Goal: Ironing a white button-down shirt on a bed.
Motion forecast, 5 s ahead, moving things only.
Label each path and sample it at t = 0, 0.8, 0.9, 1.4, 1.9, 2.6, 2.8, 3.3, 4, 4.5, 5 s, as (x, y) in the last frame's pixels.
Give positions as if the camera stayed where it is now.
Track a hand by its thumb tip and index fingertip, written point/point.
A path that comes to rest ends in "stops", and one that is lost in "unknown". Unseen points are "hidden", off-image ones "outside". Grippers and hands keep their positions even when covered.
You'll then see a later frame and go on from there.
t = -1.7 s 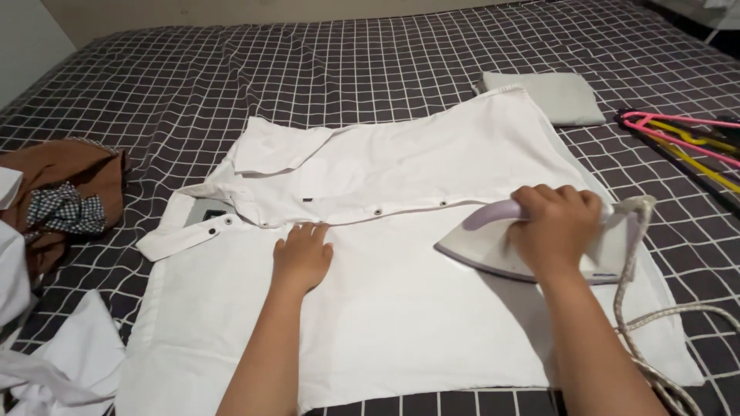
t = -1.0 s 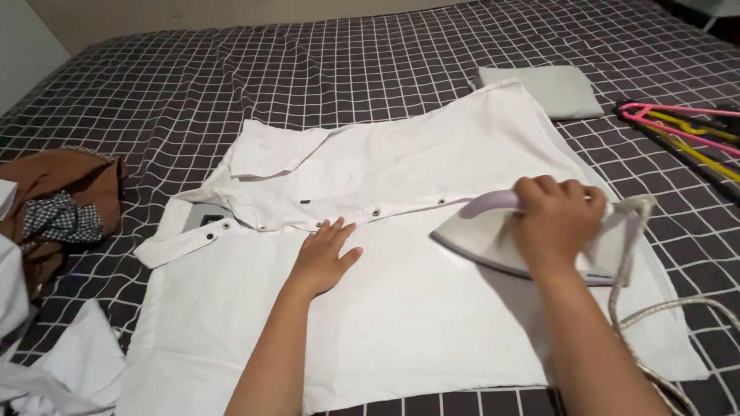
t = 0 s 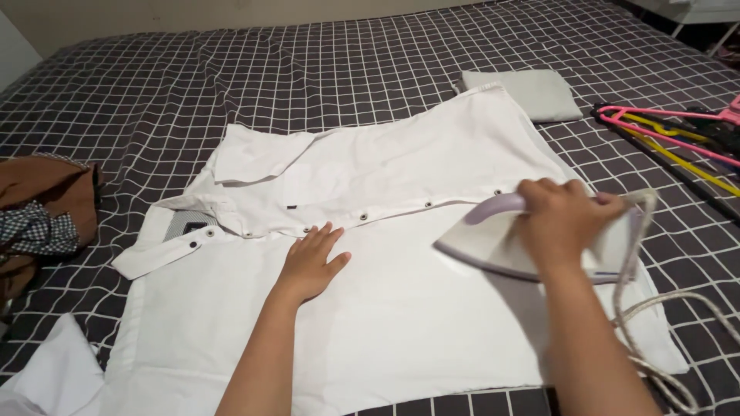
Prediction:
white iron with purple handle: (536, 240) (470, 286) (492, 284) (580, 272) (483, 320) (308, 335) (347, 335) (228, 325) (208, 346) (166, 312) (204, 346)
left hand: (348, 256)/(340, 229) (343, 252)/(336, 233) (341, 250)/(334, 235) (286, 289)/(286, 268) (137, 322)/(103, 320) (118, 313)/(117, 304) (120, 317)/(119, 304) (113, 325)/(111, 303) (107, 323)/(111, 301) (104, 326)/(98, 302) (106, 324)/(101, 305)
right hand: (538, 197)/(525, 199) (460, 260)/(455, 250) (481, 256)/(477, 244) (566, 244)/(573, 230) (458, 314)/(470, 282) (252, 342)/(292, 304) (313, 330)/(346, 304) (175, 323)/(219, 291) (156, 360)/(200, 316) (107, 299)/(157, 266) (147, 353)/(190, 315)

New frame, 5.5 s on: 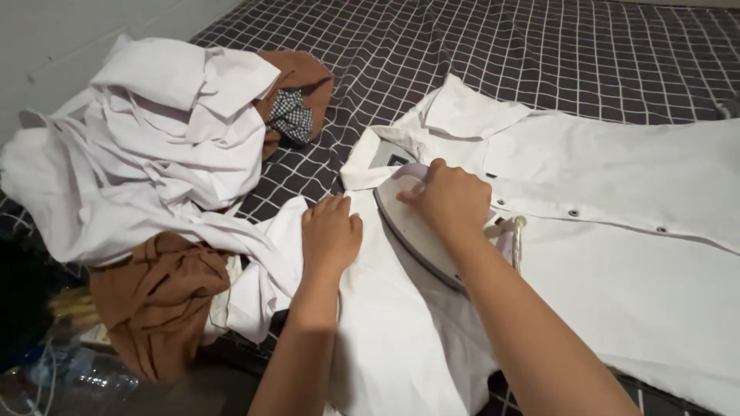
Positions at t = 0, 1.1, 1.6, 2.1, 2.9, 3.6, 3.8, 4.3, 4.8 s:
white iron with purple handle: (432, 225) (472, 236) (483, 242) (646, 287) (515, 283) (722, 325) (644, 323) (586, 307) outside
left hand: (353, 216)/(346, 199) (377, 223)/(371, 197) (386, 232)/(383, 211) stops
right hand: (398, 200)/(436, 183) (435, 209)/(474, 197) (449, 215)/(478, 205) (595, 247)/(628, 245) (474, 267)/(505, 247) (676, 299)/(709, 280) (609, 311)/(621, 284) (541, 299)/(571, 266) outside

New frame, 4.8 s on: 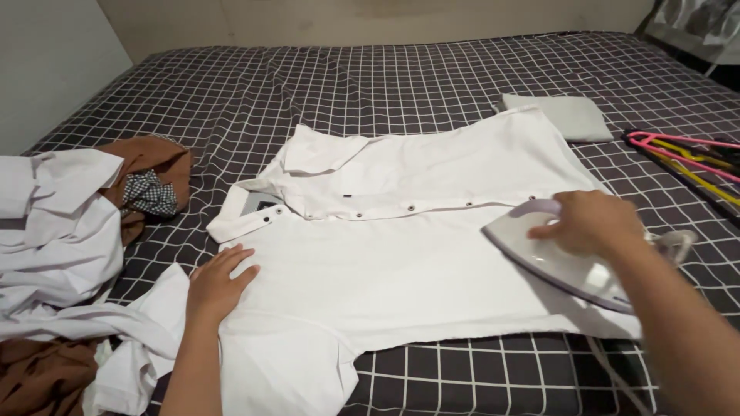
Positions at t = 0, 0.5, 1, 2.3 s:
white iron with purple handle: (567, 252) (484, 265) (447, 260) (403, 273)
right hand: (523, 239)/(549, 218) (456, 267)/(469, 243) (405, 255)/(432, 230) (374, 277)/(390, 248)

